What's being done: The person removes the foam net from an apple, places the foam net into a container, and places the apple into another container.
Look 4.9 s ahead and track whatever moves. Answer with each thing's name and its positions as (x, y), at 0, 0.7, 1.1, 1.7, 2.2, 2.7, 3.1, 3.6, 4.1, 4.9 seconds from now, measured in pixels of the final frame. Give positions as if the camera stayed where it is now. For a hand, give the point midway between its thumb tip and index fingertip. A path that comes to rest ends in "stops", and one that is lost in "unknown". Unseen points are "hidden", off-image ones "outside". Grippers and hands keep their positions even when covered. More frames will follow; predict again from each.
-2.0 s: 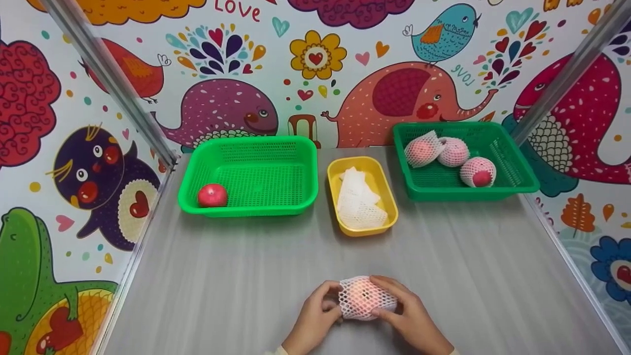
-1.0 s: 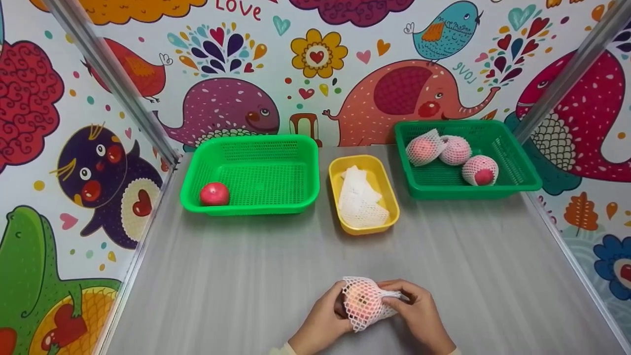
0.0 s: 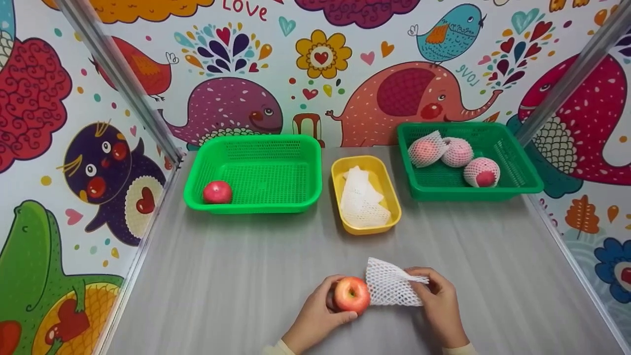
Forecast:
red-yellow apple: (351, 296) (352, 294) (352, 294) (351, 293) (352, 293) (351, 293) (351, 293) (351, 293) (346, 276) (274, 184)
white foam net: (391, 284) (397, 235) (397, 191) (378, 179) (375, 179) stops
left hand: (352, 299) (352, 298) (353, 298) (352, 297) (352, 297) (352, 297) (352, 297) (352, 297) (346, 279) (280, 186)
right hand: (409, 280) (418, 243) (409, 203) (379, 195) (371, 203) (364, 212) (363, 209) (357, 210) (356, 205) (356, 204)

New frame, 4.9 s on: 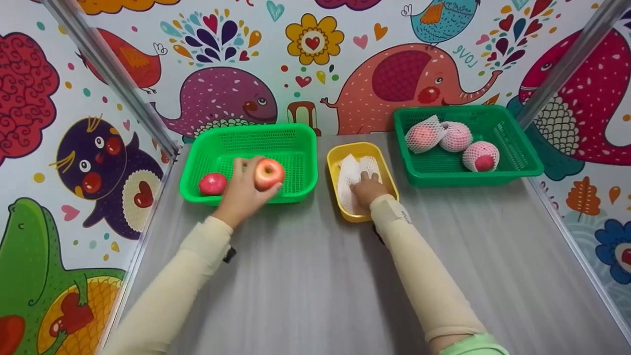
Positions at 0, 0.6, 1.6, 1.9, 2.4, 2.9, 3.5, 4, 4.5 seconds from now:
red-yellow apple: (268, 175) (243, 176) (244, 181) stops
left hand: (273, 176) (245, 181) (243, 183) (243, 178) (268, 222) (308, 298) (310, 308) stops
right hand: (353, 192) (354, 196) (353, 197) (353, 196) (353, 197) (352, 198) (356, 192) (424, 152) (471, 157)

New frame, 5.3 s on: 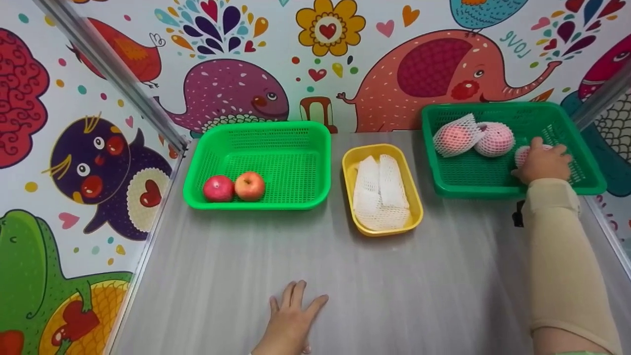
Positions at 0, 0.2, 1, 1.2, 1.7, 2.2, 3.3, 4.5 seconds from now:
red apple: (531, 160) (530, 158) (531, 152) (537, 150) (523, 165) (537, 179) (418, 297) (376, 304)
white foam net: (528, 157) (527, 156) (528, 150) (535, 148) (521, 162) (536, 176) (415, 295) (376, 301)
left hand: (317, 329) (318, 330) (318, 328) (319, 329) (319, 329) (318, 329) (319, 329) (365, 335)
right hand: (523, 160) (529, 155) (545, 141) (549, 143) (539, 160) (554, 175) (418, 287) (386, 302)

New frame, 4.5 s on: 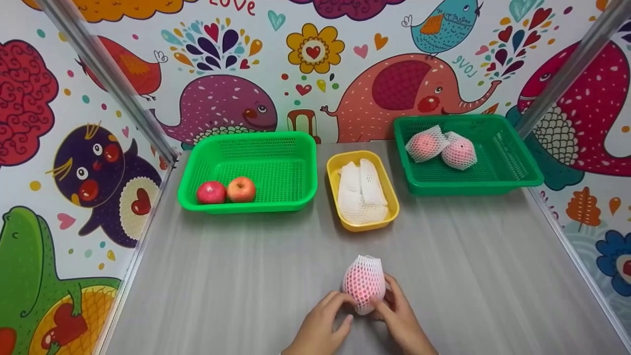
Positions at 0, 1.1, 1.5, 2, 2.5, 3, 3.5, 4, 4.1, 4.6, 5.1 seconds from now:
red apple: (364, 285) (358, 292) (356, 296) (351, 297) (345, 298) (339, 302) (343, 308) stops
white foam net: (364, 282) (359, 291) (359, 297) (362, 299) (362, 298) (376, 291) (383, 234) (358, 183) (355, 181) (344, 179) (346, 179)
left hand: (355, 314) (337, 296) (333, 297) (345, 302) (341, 301) (343, 305) (346, 312) stops
right hand: (373, 286) (362, 294) (362, 300) (364, 302) (369, 296) (389, 285) (394, 237) (369, 188) (361, 182) (339, 189) (337, 198)

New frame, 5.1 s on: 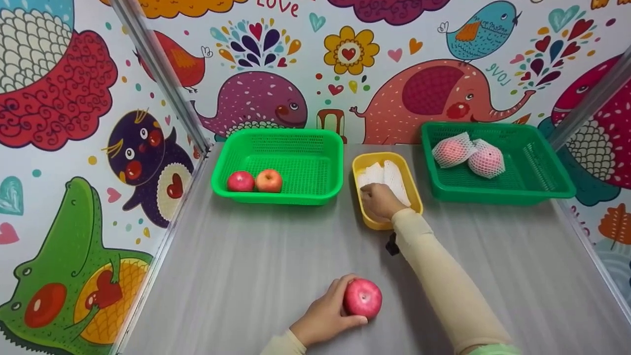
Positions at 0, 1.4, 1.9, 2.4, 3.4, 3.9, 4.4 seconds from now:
red apple: (362, 299) (295, 167) (296, 176) (297, 178) (298, 179) (298, 178) hidden
left hand: (364, 303) (298, 169) (298, 178) stops
right hand: (361, 196) (363, 204) (363, 204) (362, 204) (367, 175) (451, 148) (450, 154)

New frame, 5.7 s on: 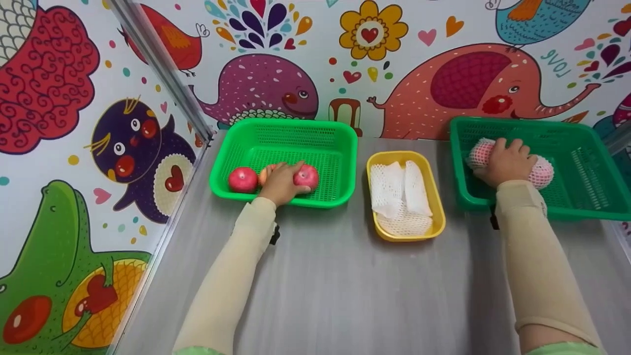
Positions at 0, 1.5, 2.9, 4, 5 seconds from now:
apple in white foam net: (488, 157) (513, 164) (489, 264) (400, 325) (401, 331)
left hand: (307, 178) (306, 177) (310, 268) (378, 328) (381, 320)
right hand: (488, 164) (514, 167) (489, 269) (397, 331) (401, 331)

